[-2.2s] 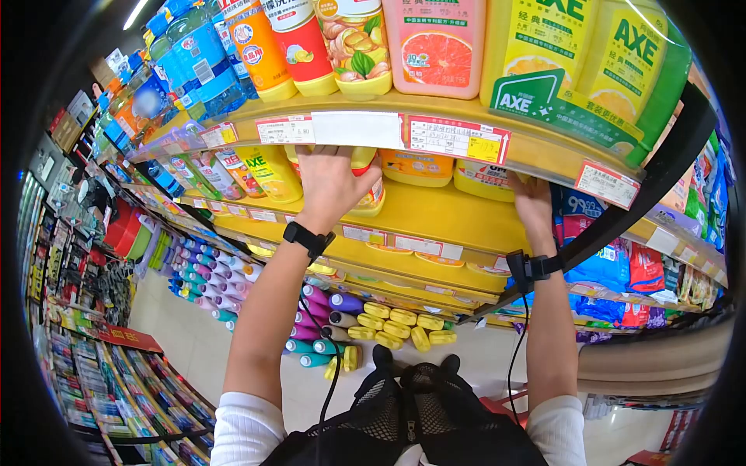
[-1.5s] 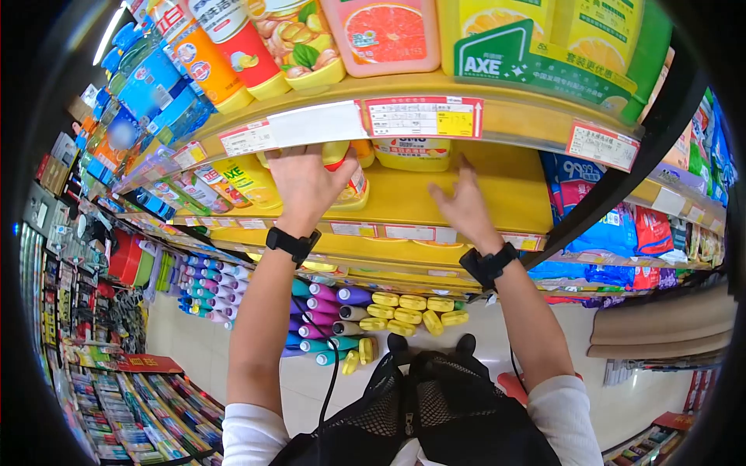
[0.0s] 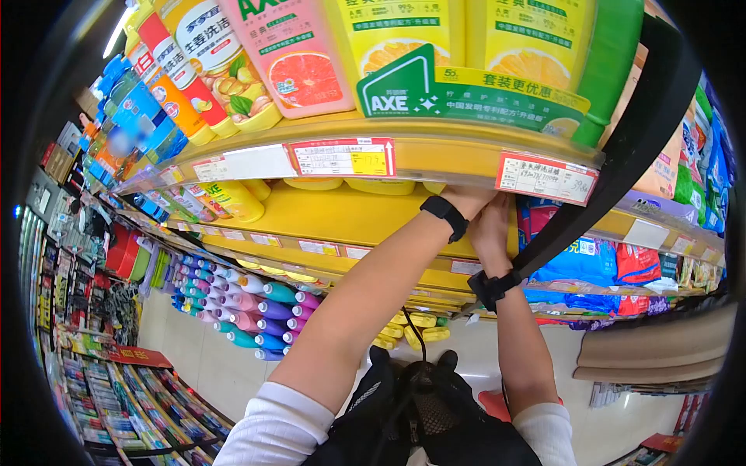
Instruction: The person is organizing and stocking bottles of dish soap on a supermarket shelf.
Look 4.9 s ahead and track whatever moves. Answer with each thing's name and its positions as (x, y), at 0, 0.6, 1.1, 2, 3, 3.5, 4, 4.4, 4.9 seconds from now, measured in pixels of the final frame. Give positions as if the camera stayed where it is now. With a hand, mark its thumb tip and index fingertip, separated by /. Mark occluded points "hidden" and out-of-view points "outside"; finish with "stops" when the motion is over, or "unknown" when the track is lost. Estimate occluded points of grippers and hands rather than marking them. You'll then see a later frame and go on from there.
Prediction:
yellow dish soap jug with red lemon label: (438, 188) (456, 182) stops
left hand: (515, 166)/(509, 149) (313, 217)/(305, 202) (297, 229)/(296, 213) stops
right hand: (475, 203)/(497, 179) (447, 213)/(455, 224) (449, 208)/(458, 219) (444, 213)/(453, 223) (448, 214)/(455, 225) unknown

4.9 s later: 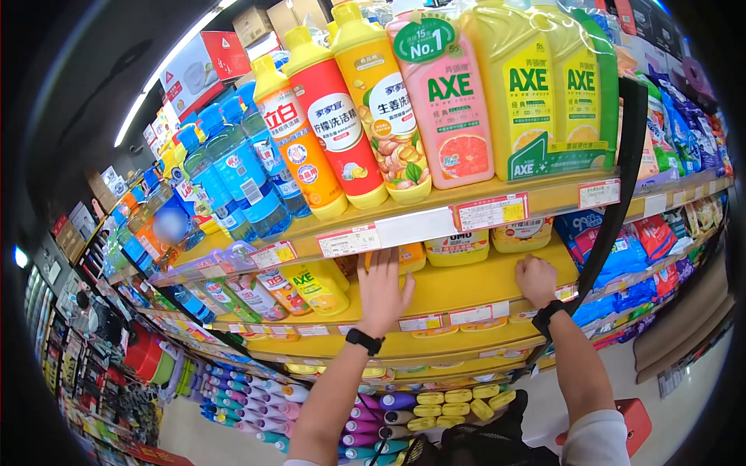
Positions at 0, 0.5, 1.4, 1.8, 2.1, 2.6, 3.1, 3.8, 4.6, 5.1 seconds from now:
yellow dish soap jug with red lemon label: (521, 235) (521, 235) (521, 235) (521, 235) (521, 235) (522, 228) (496, 232) (455, 238) (456, 249) (456, 249)
yellow dish soap jug with orange label: (402, 257) (406, 259) (405, 261) (396, 271) (387, 281) (375, 279) (374, 278) (374, 277) (519, 247) (533, 240)
left hand: (407, 272)/(394, 249) (412, 232)/(405, 216) (421, 225)/(414, 208) (414, 243)/(408, 221) (410, 259)/(390, 225) (408, 256)/(386, 231) (408, 257)/(388, 232) (408, 257)/(387, 233) (562, 231)/(547, 207) (557, 203)/(551, 196)
right hand: (521, 262)/(526, 267) (522, 262)/(526, 267) (522, 262)/(526, 269) (521, 263)/(526, 268) (520, 262)/(526, 267) (540, 221)/(548, 202) (512, 227)/(519, 204) (473, 264)/(487, 240) (529, 283)/(540, 245) (533, 246)/(545, 225)

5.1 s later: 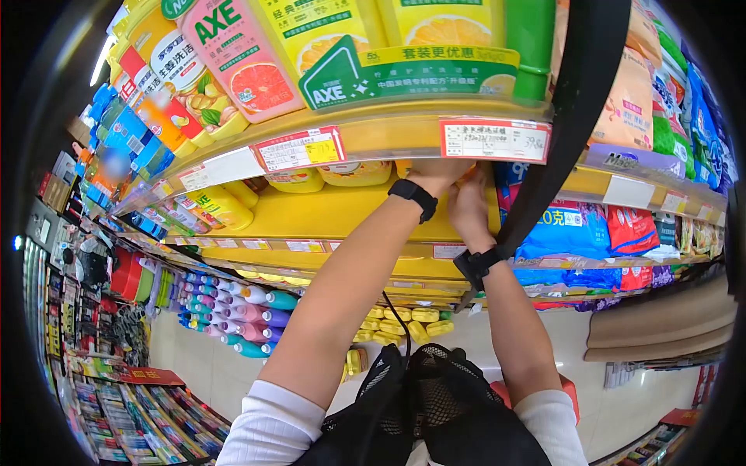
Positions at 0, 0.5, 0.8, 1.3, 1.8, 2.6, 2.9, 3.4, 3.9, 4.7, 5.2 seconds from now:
yellow dish soap jug with orange label: (449, 176) (429, 168) stops
left hand: (479, 138)/(474, 127) (467, 155)/(461, 133) (353, 200)/(345, 173) (275, 227)/(271, 216) (275, 230)/(271, 216) (272, 229)/(271, 215) (272, 229)/(272, 215) (274, 230)/(272, 216) (272, 230)/(271, 215) (273, 230)/(272, 215) (263, 210)/(255, 195)
right hand: (449, 183)/(472, 161) (454, 185)/(470, 161) (436, 206)/(448, 188) (412, 199)/(422, 192) (404, 200)/(415, 206) stops

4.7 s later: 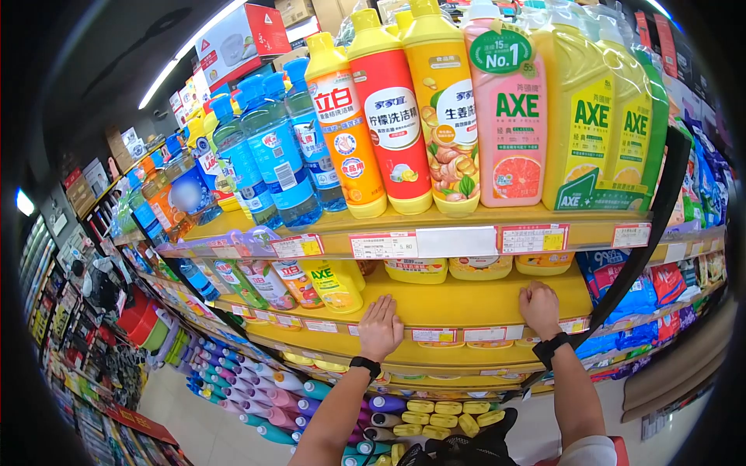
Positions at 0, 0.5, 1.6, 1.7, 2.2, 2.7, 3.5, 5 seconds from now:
yellow dish soap jug with orange label: (544, 263) (544, 263) (544, 263) (544, 263) (544, 263) (544, 263) (544, 263) (480, 261)
yellow OMO dish soap jug: (415, 270) (415, 270) (430, 268) (430, 268) (425, 269) (423, 268) (406, 284) (407, 281)
left hand: (394, 317)/(393, 301) (409, 294)/(400, 277) (442, 243)/(439, 228) (442, 239)/(441, 226) (444, 237)/(440, 223) (446, 232)/(439, 214) (439, 272)/(420, 244) (438, 269)/(422, 242)
right hand: (524, 291)/(530, 297) (524, 291)/(530, 298) (524, 289)/(530, 297) (524, 289)/(530, 297) (525, 291)/(530, 296) (524, 289)/(530, 296) (522, 292)/(528, 299) (491, 260)/(505, 233)

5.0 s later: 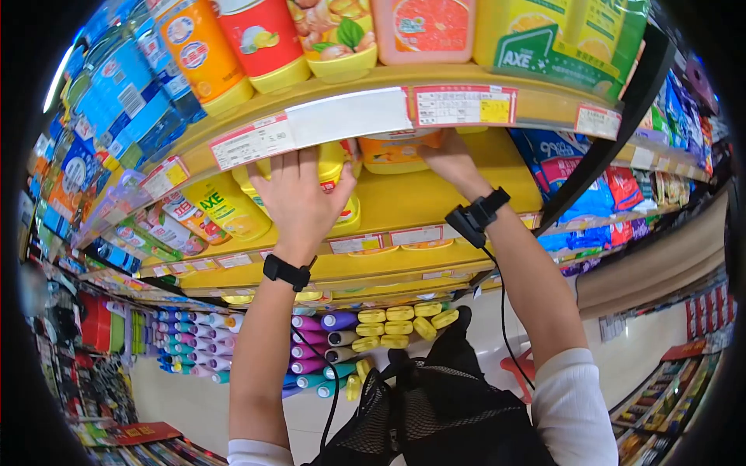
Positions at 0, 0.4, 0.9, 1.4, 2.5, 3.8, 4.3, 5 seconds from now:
yellow OMO dish soap jug: (312, 186) (313, 189) (433, 167) (488, 157) (497, 144) (487, 144) stops
left hand: (342, 164)/(312, 132) (344, 164)/(313, 135) (496, 163)/(480, 113) (540, 144)/(529, 112) (533, 147)/(519, 120) (378, 185)/(339, 170) (374, 185)/(339, 174) (381, 189)/(362, 180)
right hand: (413, 147)/(428, 116) (425, 196)/(438, 161) (490, 220)/(496, 185) (519, 234)/(518, 203) (473, 206)/(469, 172) (476, 201)/(478, 172) (476, 202)/(477, 174) (477, 199)/(482, 165)

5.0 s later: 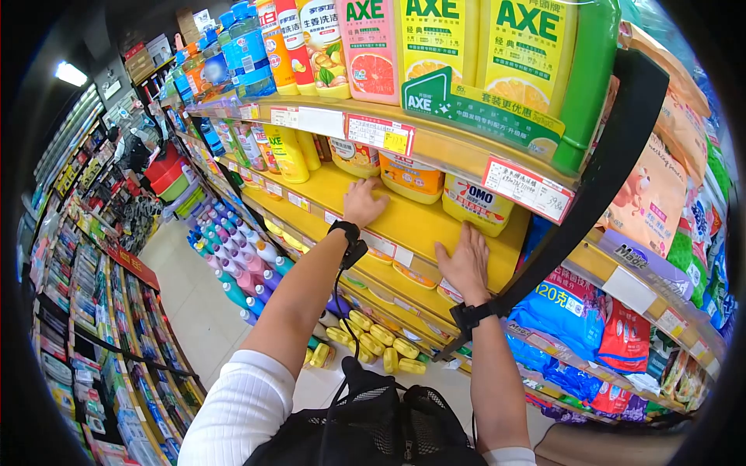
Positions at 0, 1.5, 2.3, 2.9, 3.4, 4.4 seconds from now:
left hand: (385, 200)/(378, 187) (439, 178)/(424, 169) (431, 162)/(417, 159) (377, 161)/(368, 153) (344, 138)/(342, 122) (360, 134)/(362, 116)

